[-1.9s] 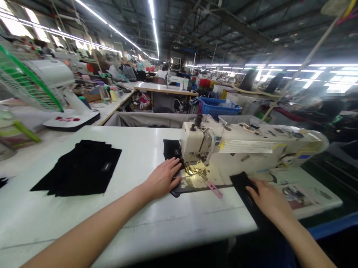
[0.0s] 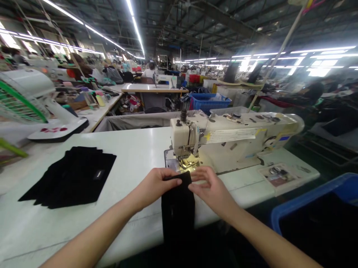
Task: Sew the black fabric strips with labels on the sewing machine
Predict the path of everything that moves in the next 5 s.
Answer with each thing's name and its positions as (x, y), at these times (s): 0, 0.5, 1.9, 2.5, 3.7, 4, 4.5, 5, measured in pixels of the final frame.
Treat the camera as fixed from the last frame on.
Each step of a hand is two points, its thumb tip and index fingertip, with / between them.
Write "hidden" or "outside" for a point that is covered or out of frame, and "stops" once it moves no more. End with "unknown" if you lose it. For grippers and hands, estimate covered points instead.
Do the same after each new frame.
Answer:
black fabric strip with label: (178, 208) (176, 205) (177, 198) (179, 193) (177, 192) (177, 189) (176, 182) (176, 175)
left hand: (185, 181)/(184, 184) (181, 189)/(181, 191) (171, 165)/(175, 166) (177, 170)/(183, 167) (180, 174)/(182, 167) (180, 173)/(182, 166) (178, 166)/(181, 162) (177, 162)/(180, 162)
right hand: (189, 185)/(193, 172) (196, 180)/(197, 174) (198, 224)/(190, 213) (194, 214)/(190, 209) (195, 216)/(190, 212) (194, 215)/(189, 210) (190, 203)/(187, 201) (188, 192)/(185, 190)

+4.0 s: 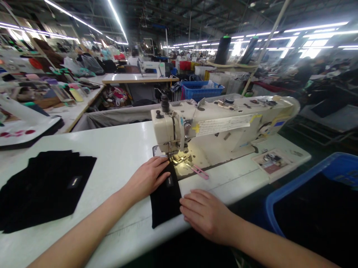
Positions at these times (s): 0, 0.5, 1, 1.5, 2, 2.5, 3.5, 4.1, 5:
black fabric strip with label: (165, 192) (163, 184) (163, 176) (160, 162) (158, 156) (156, 149) (153, 147) (144, 159) (73, 178)
left hand: (169, 172)/(172, 164) (168, 165)/(170, 159) (165, 160)/(169, 159) (170, 191)/(177, 183) (169, 181)/(175, 175) (168, 172)/(173, 167) (167, 167)/(172, 163) (161, 178)/(166, 171) (77, 164)/(71, 159)
right hand: (186, 218)/(180, 213) (181, 205)/(178, 202) (179, 192)/(175, 190) (177, 182)/(174, 181) (175, 175)/(175, 172) (181, 181)/(179, 180) (182, 182)/(178, 180) stops

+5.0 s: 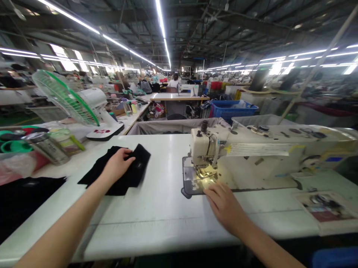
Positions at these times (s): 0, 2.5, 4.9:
right hand: (209, 196)/(204, 193) (209, 201)/(204, 197) (226, 149)/(227, 149)

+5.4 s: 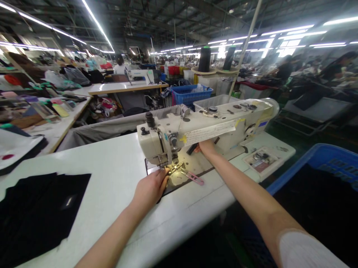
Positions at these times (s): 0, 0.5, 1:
narrow black band: (191, 150) (192, 150) (222, 184)

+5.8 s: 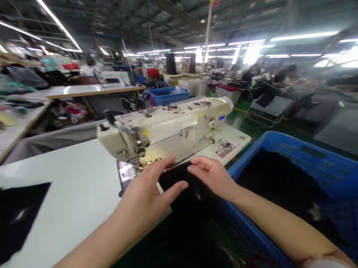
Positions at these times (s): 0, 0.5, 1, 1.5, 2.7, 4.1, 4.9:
black fabric strip with label: (189, 195) (130, 221) (126, 217) (135, 218) (131, 209) (130, 206) (128, 198)
left hand: (180, 185)/(173, 164) (122, 190)/(125, 187) (123, 179)/(123, 179) (133, 185)/(139, 178) (133, 181)/(139, 175) (132, 180)/(138, 173) (135, 232)/(148, 217)
right hand: (188, 166)/(188, 167) (145, 227)/(158, 232) (147, 225)/(157, 228) (146, 227)/(153, 228) (153, 218)/(146, 219) (153, 218)/(144, 218) (155, 221)/(145, 219)

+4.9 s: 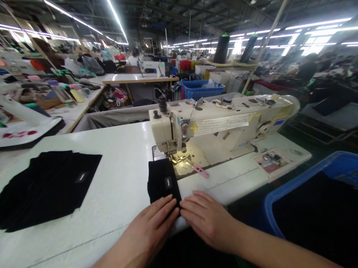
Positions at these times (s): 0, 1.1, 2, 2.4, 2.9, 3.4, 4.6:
black fabric strip with label: (163, 186) (160, 168) (155, 152) (153, 147) (153, 146) (153, 145) (146, 166)
left hand: (169, 224)/(181, 213) (172, 201)/(175, 188) (166, 176)/(170, 169) (165, 168)/(170, 162) (165, 167)/(170, 161) (165, 166)/(171, 161) (151, 181)/(154, 171)
right hand: (189, 221)/(179, 214) (179, 195)/(174, 190) (173, 174)/(171, 170) (174, 174)/(172, 169) (176, 180)/(174, 174) stops

